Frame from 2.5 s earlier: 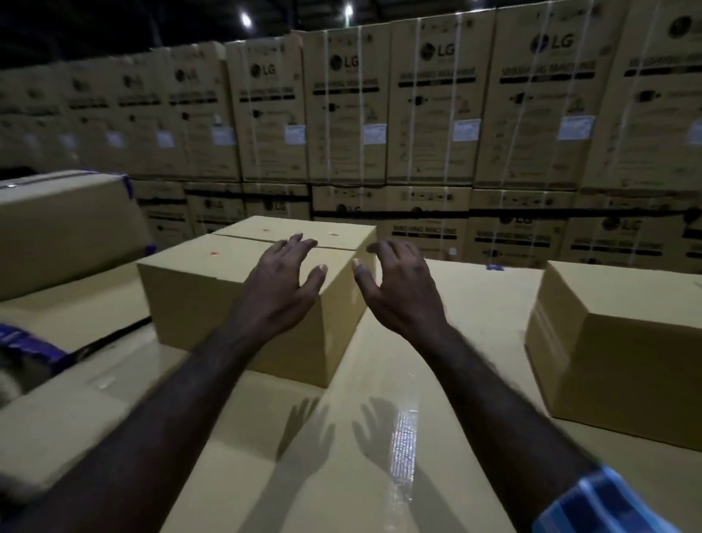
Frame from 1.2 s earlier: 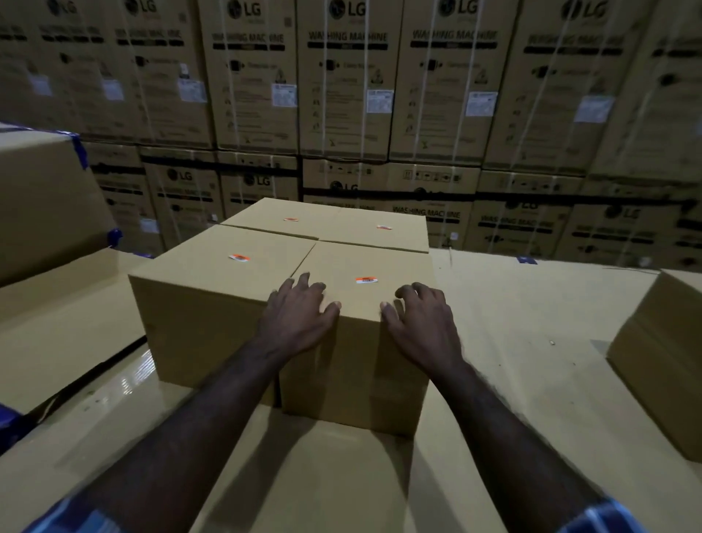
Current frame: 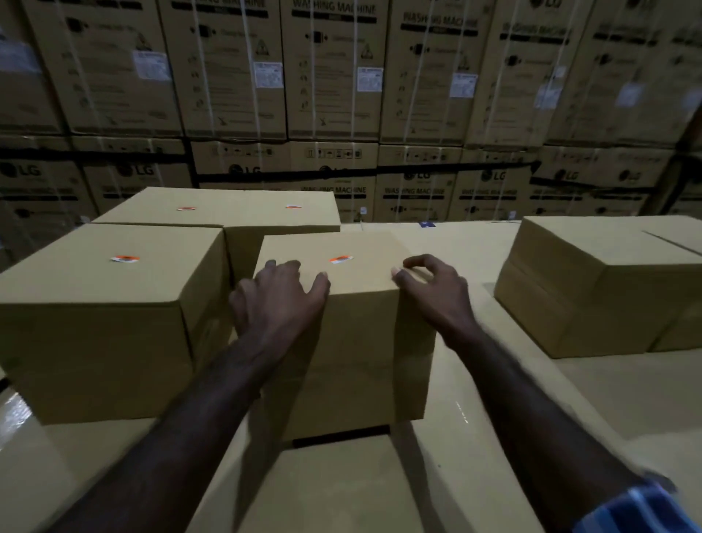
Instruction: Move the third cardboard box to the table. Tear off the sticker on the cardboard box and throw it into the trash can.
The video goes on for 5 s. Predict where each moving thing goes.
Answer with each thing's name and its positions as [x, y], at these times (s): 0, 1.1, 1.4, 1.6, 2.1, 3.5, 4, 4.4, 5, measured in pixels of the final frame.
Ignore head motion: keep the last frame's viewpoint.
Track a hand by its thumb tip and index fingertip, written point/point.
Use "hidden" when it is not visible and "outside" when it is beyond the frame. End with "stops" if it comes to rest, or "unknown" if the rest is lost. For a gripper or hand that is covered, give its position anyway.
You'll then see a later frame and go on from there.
plain cardboard box: [344, 330] [594, 383] [579, 388] stops
orange and white sticker: [341, 259] [341, 259] [341, 259] [341, 259] [542, 321] [578, 329] [574, 349] [570, 344] [593, 354]
left hand: [324, 271]/[296, 266] [660, 353]/[596, 306] [643, 358]/[574, 325] [632, 355]/[571, 320] [628, 349]/[568, 313] [614, 346]/[564, 310] [601, 339]/[565, 307] stops
right hand: [395, 265]/[405, 257] outside [698, 353]/[670, 326] [660, 341]/[631, 318] [626, 329]/[605, 319] [642, 311]/[635, 313] [645, 320]/[624, 324] [641, 315]/[616, 318] [651, 321]/[637, 330]

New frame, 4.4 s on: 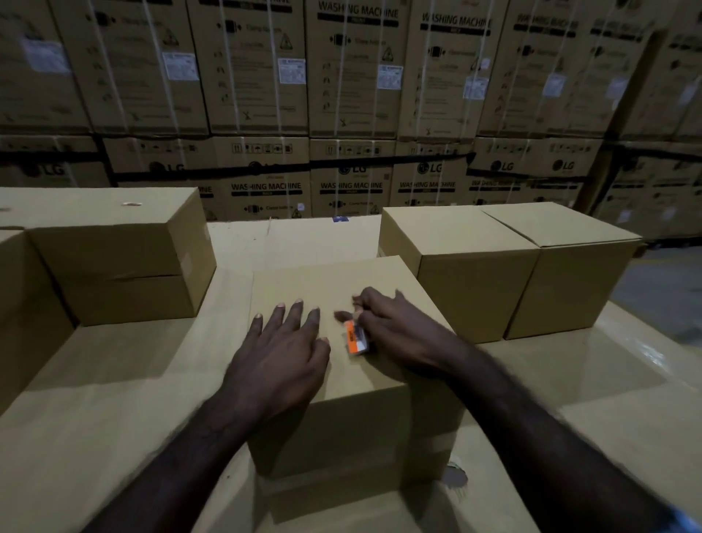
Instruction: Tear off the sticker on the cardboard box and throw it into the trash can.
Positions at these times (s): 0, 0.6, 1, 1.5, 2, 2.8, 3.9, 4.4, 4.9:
orange and white sticker: [355, 337] [373, 347] [368, 355] [388, 356] [641, 396] outside outside outside hidden
left hand: [327, 335]/[319, 301] [328, 335]/[320, 299] [327, 335]/[319, 300] [330, 333]/[322, 300] [602, 386]/[579, 333] outside outside outside outside
right hand: [359, 306]/[351, 311] [368, 312]/[362, 323] [358, 317]/[354, 330] [375, 320]/[371, 332] outside outside outside outside outside

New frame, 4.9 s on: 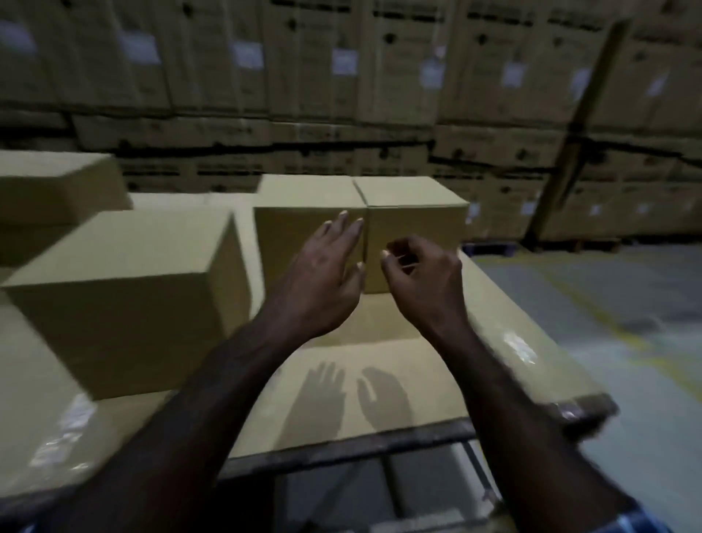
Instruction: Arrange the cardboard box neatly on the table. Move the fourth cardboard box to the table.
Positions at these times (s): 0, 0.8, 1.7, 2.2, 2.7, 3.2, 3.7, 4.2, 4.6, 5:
plain cardboard box: [140, 297] [102, 278] [386, 269] [442, 276] [437, 274] [436, 276] [380, 268] stops
left hand: [364, 263]/[361, 212] [94, 250]/[87, 236] [390, 228]/[370, 202] [448, 242]/[421, 222] [440, 239]/[412, 237] [437, 239]/[413, 232] [298, 219]/[286, 200] outside outside outside
right hand: [385, 252]/[387, 250] [151, 248]/[191, 230] [438, 234]/[452, 229] [485, 242]/[492, 236] [484, 236]/[489, 229] [463, 230]/[475, 225] [313, 216]/[331, 207] outside outside outside

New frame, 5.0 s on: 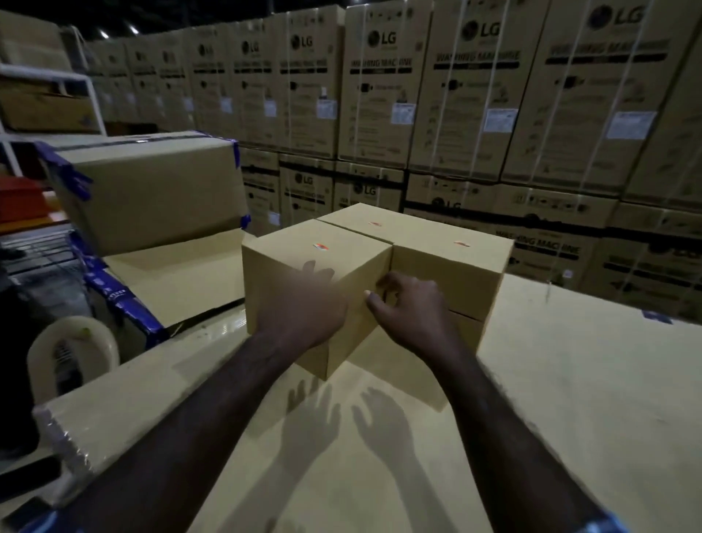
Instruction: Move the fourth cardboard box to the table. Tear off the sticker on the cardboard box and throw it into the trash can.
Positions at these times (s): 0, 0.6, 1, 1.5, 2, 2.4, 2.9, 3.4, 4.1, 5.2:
plain cardboard box: [313, 280] [302, 286] [304, 284] [318, 299] [508, 430] outside outside stops
orange and white sticker: [320, 246] [320, 246] [320, 246] [320, 246] [320, 246] [320, 246] [320, 246] outside outside outside
left hand: [347, 296]/[331, 267] [295, 251]/[285, 241] [296, 247]/[285, 235] [312, 244]/[299, 231] [515, 373]/[475, 329] outside outside outside outside outside
right hand: [365, 290]/[375, 281] [313, 263]/[339, 258] [319, 261]/[346, 255] [350, 257]/[374, 250] [608, 398]/[627, 369] outside outside outside outside outside

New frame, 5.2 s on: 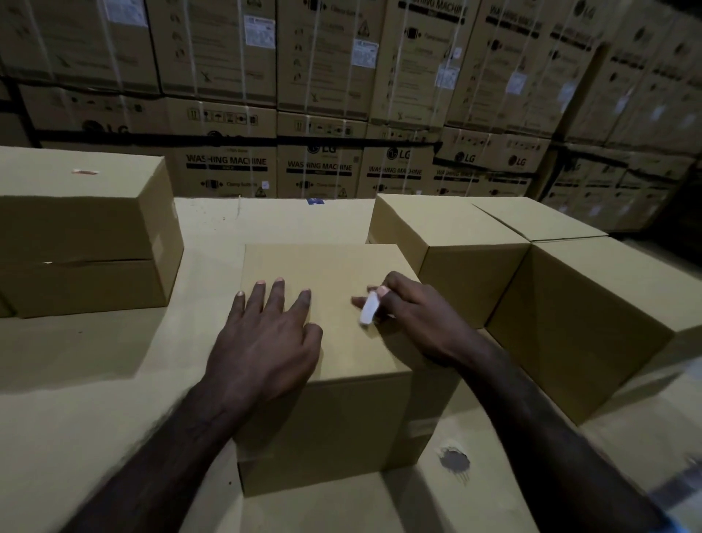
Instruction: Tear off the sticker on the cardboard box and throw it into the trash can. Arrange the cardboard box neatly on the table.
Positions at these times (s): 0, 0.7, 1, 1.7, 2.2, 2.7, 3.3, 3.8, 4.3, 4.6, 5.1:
plain cardboard box: [335, 368] [335, 368] [335, 368] [335, 368] [335, 368] [335, 368] [335, 368] [355, 371] [484, 369] [502, 355] [498, 351]
orange and white sticker: [370, 308] [675, 384] outside outside outside hidden hidden hidden hidden hidden hidden
left hand: [314, 319]/[307, 280] [547, 362]/[516, 319] outside outside outside outside [473, 328]/[438, 270] [359, 340]/[300, 327] [534, 347]/[473, 324] [567, 329]/[505, 306] [581, 315]/[521, 288]
right hand: [377, 286]/[369, 302] [691, 376]/[686, 379] outside outside outside outside [539, 315]/[533, 296] [444, 339]/[454, 313] [598, 334]/[597, 328] [616, 315]/[598, 315] [617, 312]/[613, 316]

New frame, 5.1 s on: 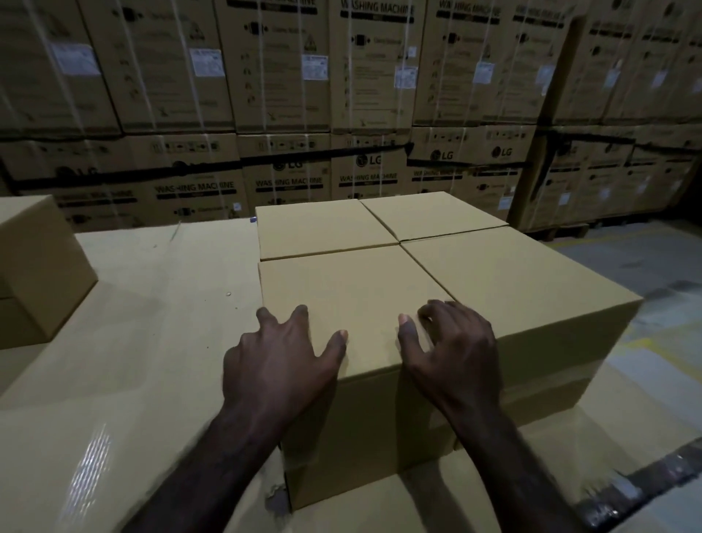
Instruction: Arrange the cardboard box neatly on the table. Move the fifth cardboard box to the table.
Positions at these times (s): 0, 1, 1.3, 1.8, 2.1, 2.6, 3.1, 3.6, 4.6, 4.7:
plain cardboard box: [360, 368] [311, 343] stops
plain cardboard box: [38, 273] [38, 273] [38, 273] [38, 273] [38, 273] [33, 275] [8, 268] outside outside outside
left hand: [345, 329]/[303, 301] outside outside outside outside outside outside outside outside outside
right hand: [407, 320]/[418, 323] outside outside outside outside outside outside outside outside outside

